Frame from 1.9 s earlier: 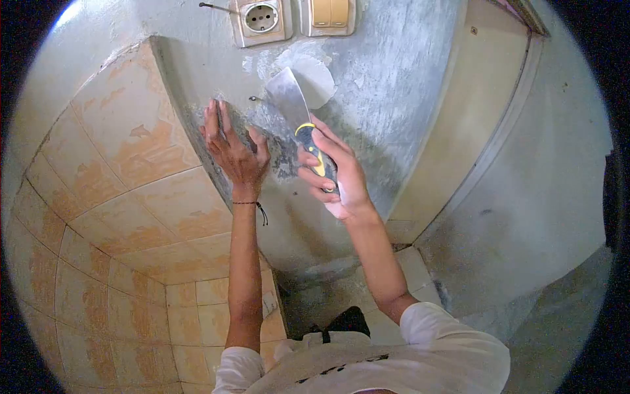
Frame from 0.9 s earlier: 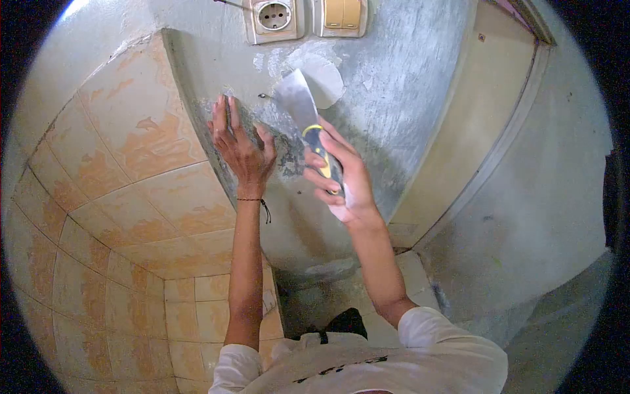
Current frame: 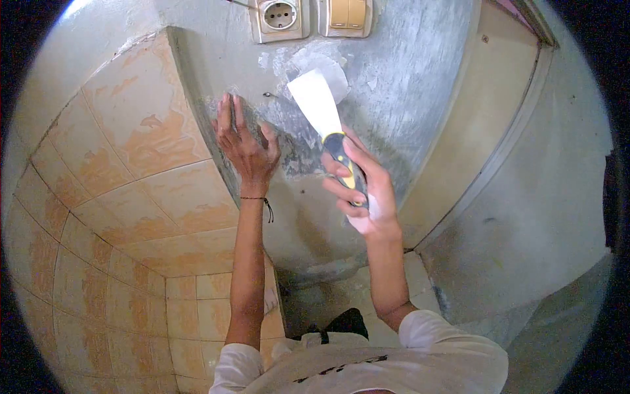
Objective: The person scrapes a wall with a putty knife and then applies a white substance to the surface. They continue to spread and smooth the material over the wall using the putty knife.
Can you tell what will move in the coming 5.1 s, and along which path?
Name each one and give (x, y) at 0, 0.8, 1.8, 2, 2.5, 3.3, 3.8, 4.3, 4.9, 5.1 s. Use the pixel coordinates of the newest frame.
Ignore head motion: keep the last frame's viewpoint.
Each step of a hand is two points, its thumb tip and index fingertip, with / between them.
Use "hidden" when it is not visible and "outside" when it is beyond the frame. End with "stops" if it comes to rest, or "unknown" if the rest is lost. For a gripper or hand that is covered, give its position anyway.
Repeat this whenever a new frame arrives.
putty knife with gray and yellow handle: (333, 134) (325, 133) (324, 133) (319, 131) (325, 133) (308, 123) (333, 133) (309, 123) (320, 135) (320, 133)
right hand: (351, 141)/(329, 122) (343, 140)/(325, 122) (344, 141)/(327, 120) (337, 139)/(321, 121) (344, 141)/(325, 120) (324, 130)/(308, 111) (351, 142)/(332, 122) (324, 130)/(308, 113) (333, 140)/(319, 119) (337, 139)/(323, 120)

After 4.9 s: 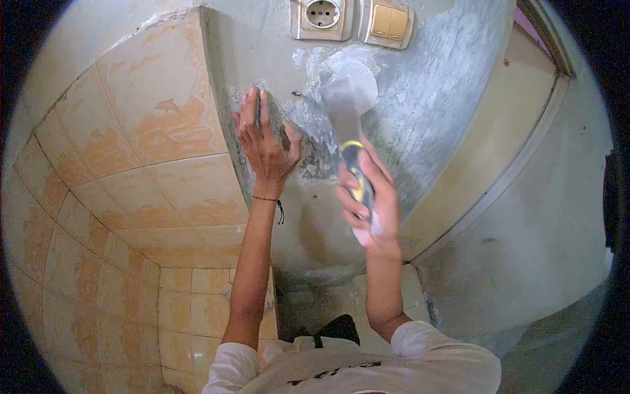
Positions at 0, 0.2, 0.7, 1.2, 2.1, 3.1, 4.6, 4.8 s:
putty knife with gray and yellow handle: (350, 144) (351, 142) (345, 137) (339, 132) (350, 151) (366, 142) (344, 134) (341, 133)
right hand: (365, 151)/(350, 127) (369, 151)/(354, 128) (366, 147)/(348, 128) (361, 139)/(345, 129) (369, 159)/(337, 155) (385, 141)/(363, 120) (364, 137)/(343, 119) (362, 134)/(340, 117)

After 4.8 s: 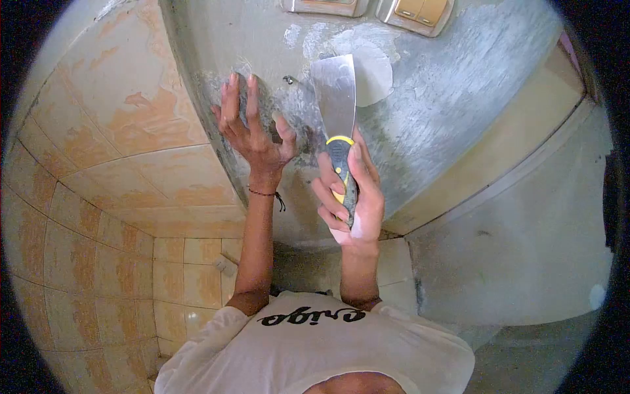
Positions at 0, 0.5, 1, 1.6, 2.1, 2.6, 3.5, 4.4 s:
putty knife with gray and yellow handle: (340, 138) (342, 136) (353, 135) (351, 140) (348, 141) (348, 142) (344, 129) (349, 142)
right hand: (366, 146)/(341, 114) (365, 143)/(343, 115) (376, 142)/(355, 111) (373, 145)/(351, 116) (372, 145)/(349, 116) (369, 147)/(348, 118) (367, 134)/(341, 105) (371, 149)/(348, 123)

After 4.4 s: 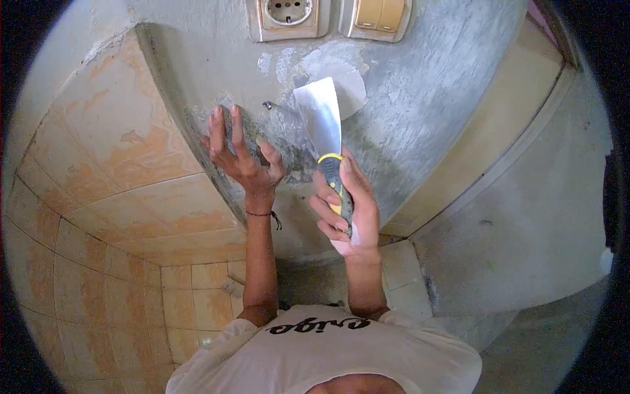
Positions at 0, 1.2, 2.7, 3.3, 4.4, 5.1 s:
putty knife with gray and yellow handle: (330, 156) (323, 146) (335, 150) (334, 142) (328, 157) (322, 151)
right hand: (350, 160)/(327, 138) (343, 151)/(318, 127) (351, 157)/(333, 130) (349, 150)/(331, 122) (346, 166)/(329, 137) (342, 161)/(327, 132)

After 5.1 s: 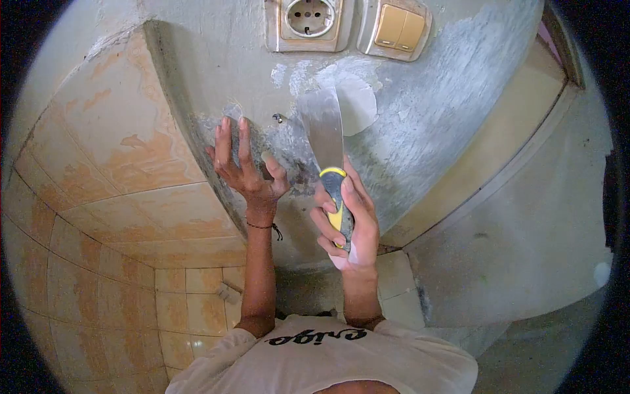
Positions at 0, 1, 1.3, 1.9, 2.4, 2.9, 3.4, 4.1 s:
putty knife with gray and yellow handle: (332, 169) (333, 176) (333, 169) (353, 180) (343, 190) (337, 189) stops
right hand: (352, 181)/(337, 149) (351, 189)/(336, 157) (352, 180)/(336, 149) (368, 193)/(350, 176) (360, 193)/(342, 165) (355, 194)/(336, 167) stops

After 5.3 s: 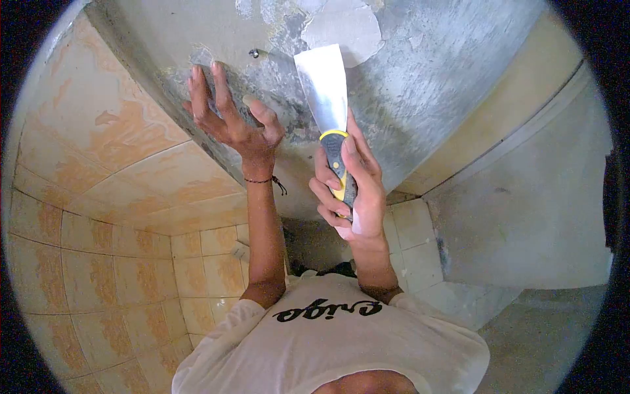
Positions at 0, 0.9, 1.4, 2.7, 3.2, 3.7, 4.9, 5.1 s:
putty knife with gray and yellow handle: (334, 132) (331, 127) (330, 132) (329, 128) (353, 140) (347, 124) (330, 120) (332, 121)
right hand: (353, 140)/(337, 105) (350, 138)/(336, 100) (348, 141)/(336, 104) (352, 137)/(330, 102) (353, 146)/(346, 109) (372, 123)/(355, 84) (354, 122)/(336, 87) (355, 121)/(339, 84)

